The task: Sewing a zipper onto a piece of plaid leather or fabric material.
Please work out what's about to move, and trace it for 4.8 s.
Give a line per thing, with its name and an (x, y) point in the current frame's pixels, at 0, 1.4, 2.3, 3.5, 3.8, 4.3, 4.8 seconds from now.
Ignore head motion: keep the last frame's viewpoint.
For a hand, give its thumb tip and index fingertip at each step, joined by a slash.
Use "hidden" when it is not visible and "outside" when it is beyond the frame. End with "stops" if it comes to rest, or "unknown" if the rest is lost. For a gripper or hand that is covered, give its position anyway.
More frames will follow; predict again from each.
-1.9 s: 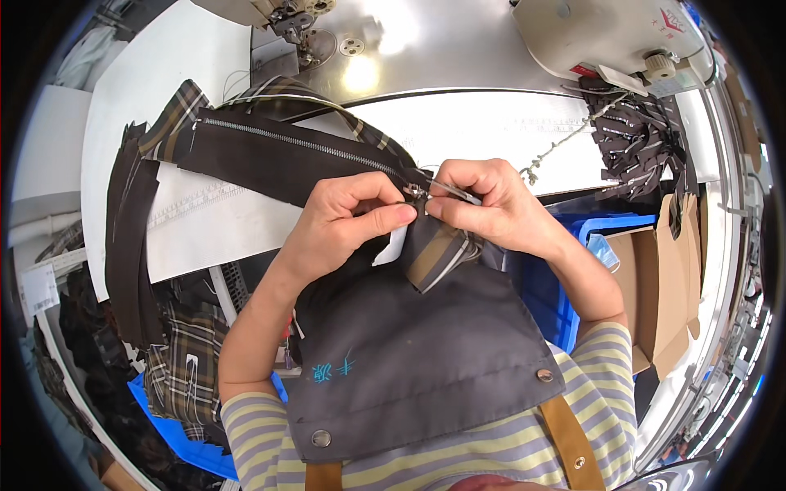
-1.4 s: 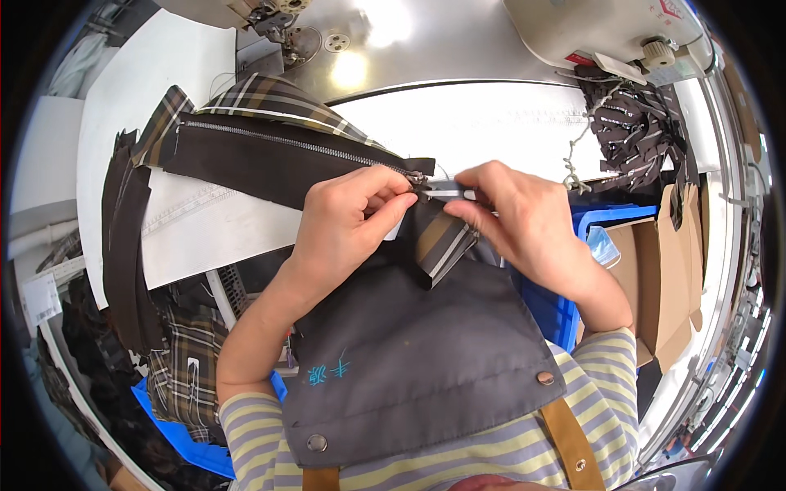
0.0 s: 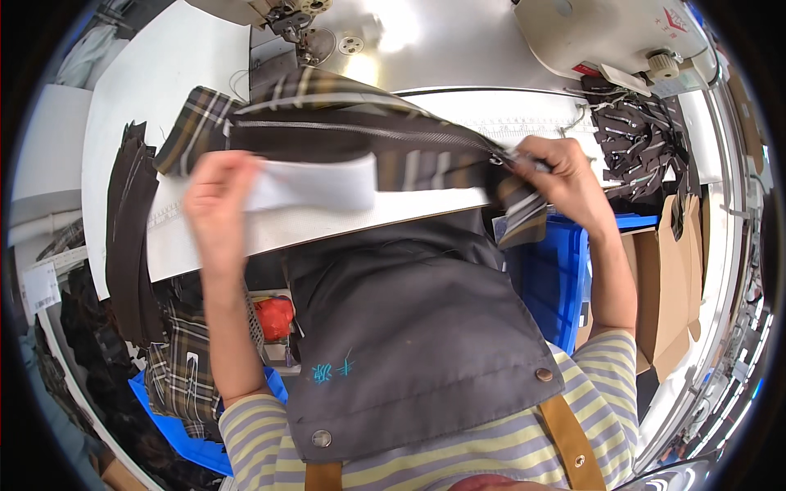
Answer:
plaid fabric piece: (368, 117) (420, 154) (399, 94) (379, 113) (375, 113) (468, 39) (461, 40)
dark zipper with metal teeth: (368, 131) (401, 130) (365, 95) (353, 124) (356, 123) (421, 52) (404, 19)
dark fabric strip with white backing: (313, 184) (253, 207) (289, 235) (341, 245) (332, 245) (269, 236) (315, 252)
metal thread snips: (531, 161) (513, 112) (568, 135) (352, 248) (387, 281) (432, 84) (451, 120)
left hand: (243, 165)/(240, 162) (192, 208)/(184, 187) (286, 203)/(284, 191) (328, 227)/(319, 223) (322, 229)/(311, 224) (250, 218)/(249, 204) (271, 228)/(281, 215)
right hand: (512, 165)/(528, 172) (491, 121)/(503, 98) (562, 159)/(556, 144) (357, 215)/(360, 257) (359, 232)/(349, 239) (434, 109)/(433, 64) (366, 240)/(355, 228)

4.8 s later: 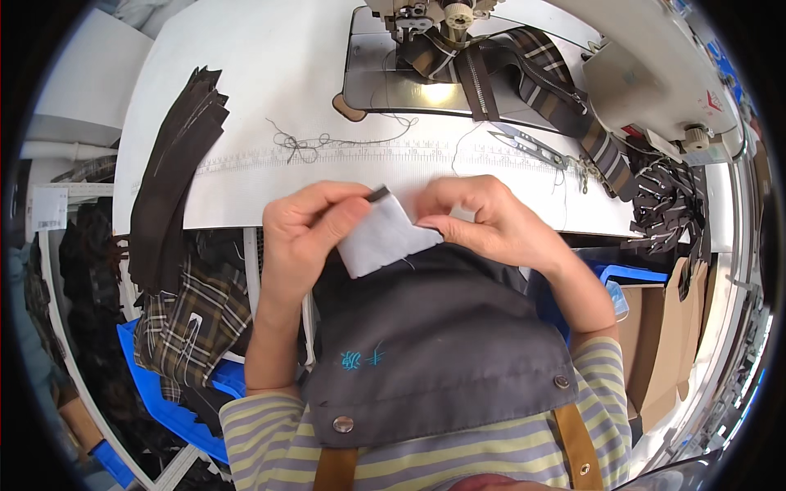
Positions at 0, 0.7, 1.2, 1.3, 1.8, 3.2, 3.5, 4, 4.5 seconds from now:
dark fabric strip with white backing: (383, 236) (393, 194) (414, 212) (414, 218) (416, 217) (419, 219) (417, 217) (423, 221) (421, 224)
left hand: (349, 201)/(358, 193) (370, 152)/(391, 133) (415, 180)/(418, 186) (414, 178)/(416, 191) (418, 184)/(418, 201) (418, 184)/(422, 196) (415, 184)/(424, 184) (420, 190)/(425, 191) (425, 194)/(428, 200)
right hand: (434, 235)/(423, 223) (427, 196)/(438, 214) (431, 175)/(429, 169) (430, 176)/(428, 173) (441, 166)/(436, 168) (471, 143)/(472, 139) (550, 133)/(537, 136) (479, 157)/(471, 155) (435, 168)/(428, 176)

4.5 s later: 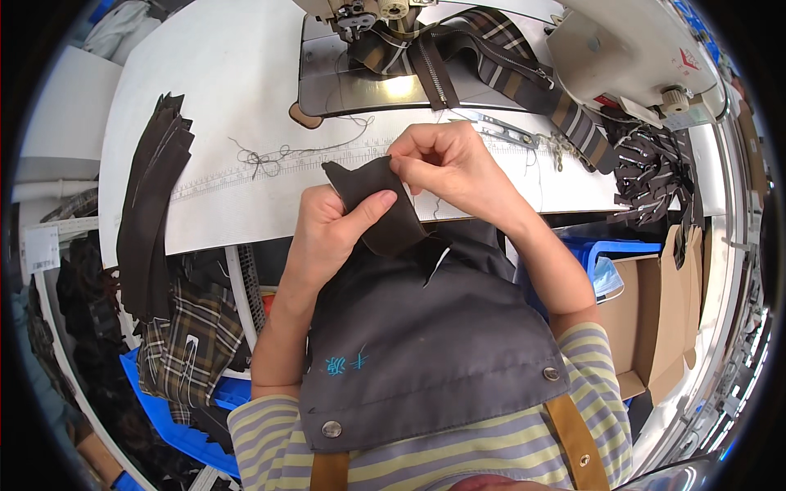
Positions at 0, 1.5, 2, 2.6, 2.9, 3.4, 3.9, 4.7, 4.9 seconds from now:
dark fabric strip with white backing: (388, 223) (395, 214) (395, 221) (384, 220) (387, 228) (377, 222) (375, 217) (351, 211) (353, 176)
left hand: (389, 192)/(394, 198) (385, 177)/(394, 173) (372, 188)/(378, 185) (367, 190)/(377, 183) (365, 198)/(373, 192) (367, 171)/(374, 174) (366, 164)/(370, 175) (309, 140)/(322, 147) (320, 140)/(332, 143)
right hand: (395, 165)/(390, 173) (409, 146)/(412, 144) (466, 92)/(472, 90) (399, 161)/(394, 149) (431, 108)/(431, 100) (387, 171)/(389, 165) (391, 182)/(402, 173) (394, 214)/(382, 198) (380, 196)/(400, 205)

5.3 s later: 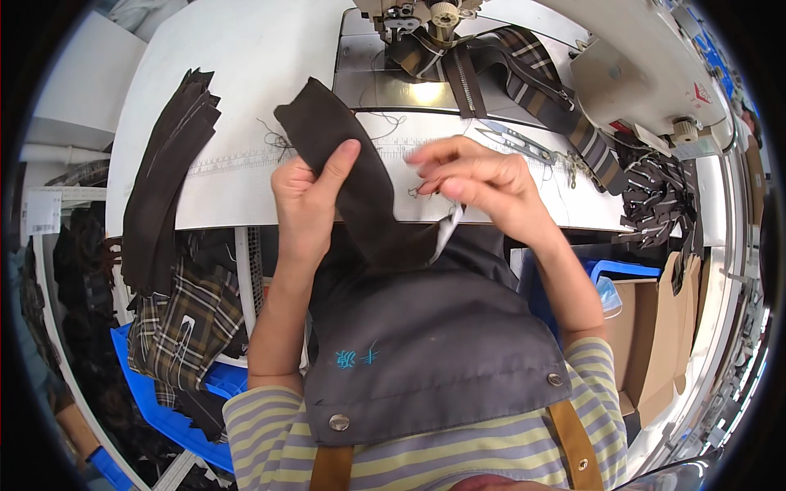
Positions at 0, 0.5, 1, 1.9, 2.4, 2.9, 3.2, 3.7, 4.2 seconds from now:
plaid fabric piece: (533, 86) (507, 111) (465, 109) (465, 109) (465, 109) (465, 109) (465, 109) (465, 109) (482, 101)
dark zipper with metal teeth: (489, 53) (467, 69) (409, 104) (409, 104) (409, 104) (409, 104) (409, 104) (409, 104) (448, 113)
dark fabric strip with white backing: (362, 196) (281, 153) (376, 184) (359, 181) (348, 172) (358, 169) (344, 168) (329, 141) (314, 149)
left hand: (348, 142)/(357, 154) (202, 127)/(214, 125) (360, 141)/(367, 144) (310, 124)/(318, 116) (336, 138)/(339, 137) (350, 152)/(350, 144) (324, 145)/(325, 138) (361, 156)/(361, 146) (388, 163)/(383, 159)
right hand: (442, 182)/(422, 190) (598, 171)/(579, 172) (401, 147)/(404, 127) (370, 167)/(381, 142) (386, 175)/(393, 166) (393, 144)/(398, 147) (399, 144)/(400, 149) (423, 157)/(415, 163) (463, 127)/(454, 148)

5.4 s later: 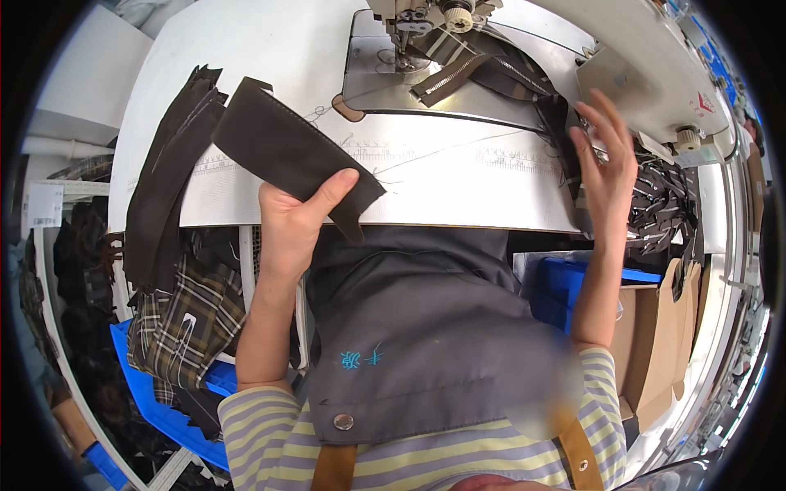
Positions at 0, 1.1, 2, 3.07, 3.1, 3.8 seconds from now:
plaid fabric piece: (522, 76) (500, 95) (548, 103) (572, 133) stops
dark zipper with metal teeth: (504, 71) (491, 77) (514, 84) (534, 89) stops
dark fabric strip with white backing: (292, 153) (334, 163) (347, 160) (352, 173) (352, 173) (351, 182)
metal thread snips: hidden hidden hidden (478, 200) (479, 196) (559, 152)
left hand: (348, 173)/(347, 171) (396, 191)/(391, 179) (403, 188)/(404, 177) (418, 201)/(421, 177) (419, 203)/(422, 178) (417, 199)/(415, 180)
right hand: (581, 128)/(582, 103) (546, 115)/(532, 114) (615, 177)/(612, 170) (481, 199)/(469, 202) (481, 194)/(470, 198) (530, 156)/(526, 164)

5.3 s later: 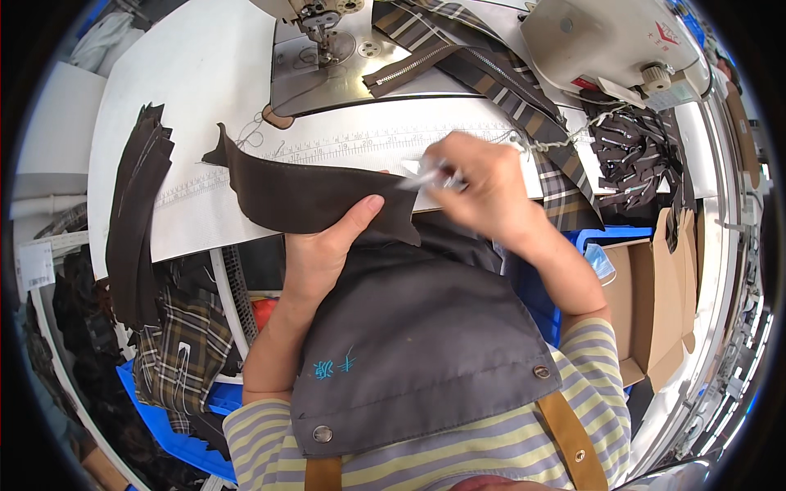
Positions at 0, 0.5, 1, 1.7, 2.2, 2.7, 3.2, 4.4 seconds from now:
plaid fabric piece: (510, 92) (510, 92) (510, 92) (510, 92) (510, 92) (510, 92) (509, 99) (161, 348)
dark zipper with metal teeth: (476, 55) (476, 55) (476, 55) (476, 55) (476, 55) (488, 35) (697, 177) (667, 134)
dark fabric strip with white backing: (307, 196) (301, 200) (272, 196) (109, 253) (134, 199) hidden hidden hidden
metal thread snips: (432, 178) (587, 108) (582, 138) stops
left hand: (373, 198)/(368, 173) (376, 225)/(369, 178) (245, 195)/(239, 154) (122, 259)/(109, 227) (115, 218)/(94, 198) (427, 107)/(434, 105) (487, 172)/(494, 145) (71, 389)/(88, 388)
right hand: (430, 180)/(438, 168) (569, 117)/(577, 103) (300, 213)/(300, 185) (226, 175)/(227, 131) (511, 92)/(514, 59) (505, 43)/(495, 41) (753, 186)/(750, 146) (684, 119)/(672, 116)

